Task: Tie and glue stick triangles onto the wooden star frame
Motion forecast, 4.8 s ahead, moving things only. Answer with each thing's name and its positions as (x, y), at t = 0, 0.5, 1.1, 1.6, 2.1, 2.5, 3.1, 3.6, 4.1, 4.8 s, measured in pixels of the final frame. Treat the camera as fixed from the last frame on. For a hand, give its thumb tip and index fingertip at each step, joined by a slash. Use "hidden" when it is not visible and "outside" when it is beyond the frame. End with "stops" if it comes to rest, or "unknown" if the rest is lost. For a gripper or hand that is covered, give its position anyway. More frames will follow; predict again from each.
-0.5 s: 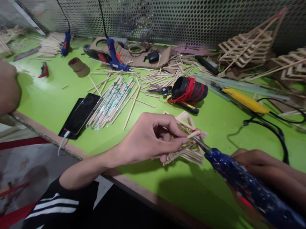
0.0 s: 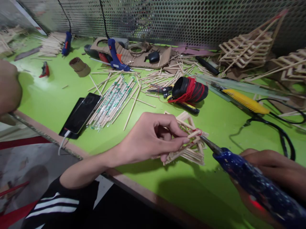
wooden stick star frame: (185, 141) (184, 141) (183, 142) (182, 152) (183, 159) (180, 152) (178, 152) (164, 152) (172, 130) (178, 117)
blue hot glue gun with glue stains: (254, 188) (257, 186) (260, 188) (249, 161) (255, 190) (270, 216) (270, 216) (270, 216) (270, 216) (243, 163)
left hand: (200, 155)/(184, 144) (199, 155)/(184, 143) (199, 155)/(184, 145) (194, 150)/(185, 146) (194, 147)/(182, 147) (194, 146)/(186, 146) (137, 123)/(140, 138) (140, 119)/(170, 127) (145, 103)/(180, 106) (158, 96)/(186, 100)

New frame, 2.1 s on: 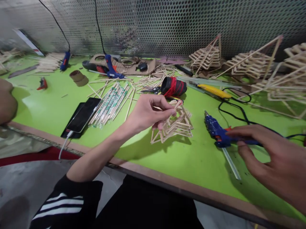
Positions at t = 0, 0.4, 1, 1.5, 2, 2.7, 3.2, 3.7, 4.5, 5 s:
wooden stick star frame: (174, 123) (172, 124) (170, 121) (160, 125) (164, 109) (166, 99) (163, 102) (163, 105) (166, 107) (167, 107)
blue hot glue gun with glue stains: (223, 135) (225, 135) (225, 135) (225, 135) (225, 135) (222, 135) (241, 104) (223, 125) (222, 119) (219, 121)
left hand: (179, 112)/(172, 115) (179, 112)/(175, 114) (137, 104)/(140, 120) (139, 106)/(163, 109) (142, 90)/(167, 91) (150, 84)/(170, 88) (158, 95)/(168, 98) (159, 99)/(167, 100) (164, 101)/(171, 101) (164, 100)/(172, 102)
right hand: (232, 142)/(225, 133) (184, 124)/(174, 130) (187, 120)/(178, 126) (177, 120)/(174, 132) (202, 104)/(197, 100) (229, 142)/(218, 127) (204, 110)/(209, 107) (193, 119)/(202, 130) (195, 117)/(208, 125) (194, 118)/(205, 125)

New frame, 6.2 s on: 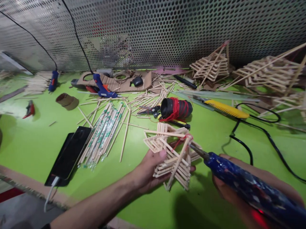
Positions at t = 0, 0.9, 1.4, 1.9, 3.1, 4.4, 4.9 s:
wooden stick star frame: (172, 153) (172, 153) (172, 153) (173, 154) (175, 158) (175, 160) (175, 160)
blue hot glue gun with glue stains: (253, 190) (248, 190) (244, 190) (262, 192) (255, 192) hidden (257, 195)
left hand: (169, 152)/(178, 136) (168, 150)/(179, 138) (166, 147)/(180, 137) (165, 149)/(179, 138) (168, 151)/(188, 147) (166, 153)/(184, 150) (166, 152)/(184, 152)
right hand: (219, 180)/(237, 200) (217, 180)/(239, 202) (212, 181)/(230, 197) (222, 186)/(235, 170) (218, 182)/(242, 205) unknown

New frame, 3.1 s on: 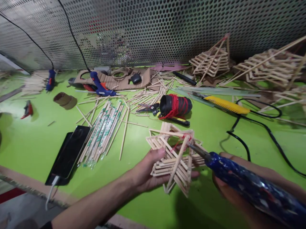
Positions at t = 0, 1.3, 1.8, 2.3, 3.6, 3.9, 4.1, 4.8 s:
wooden stick star frame: (174, 155) (175, 158) (175, 158) (174, 157) (166, 143) (171, 149) (179, 162) (183, 160)
blue hot glue gun with glue stains: (256, 188) hidden (252, 189) (249, 189) (236, 191) (274, 208) (258, 189) (233, 160)
left hand: (167, 149)/(187, 144) (165, 150)/(184, 147) (165, 150)/(184, 149) (164, 150)/(183, 151) (169, 156)/(174, 135) (158, 143)/(168, 131) (160, 148)/(173, 130) (161, 139)/(176, 135)

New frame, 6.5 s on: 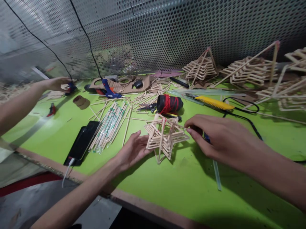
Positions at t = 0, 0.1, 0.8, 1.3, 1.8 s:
wooden stick star frame: (165, 136) (165, 136) (159, 140) (290, 98) hidden
left hand: (144, 133)/(155, 139) (143, 135)/(151, 144) (132, 112)/(132, 119) (143, 105)/(142, 112) (189, 96)/(180, 105)
right hand: (191, 129)/(186, 129) (186, 125)/(182, 125) (166, 124)/(168, 126) unknown

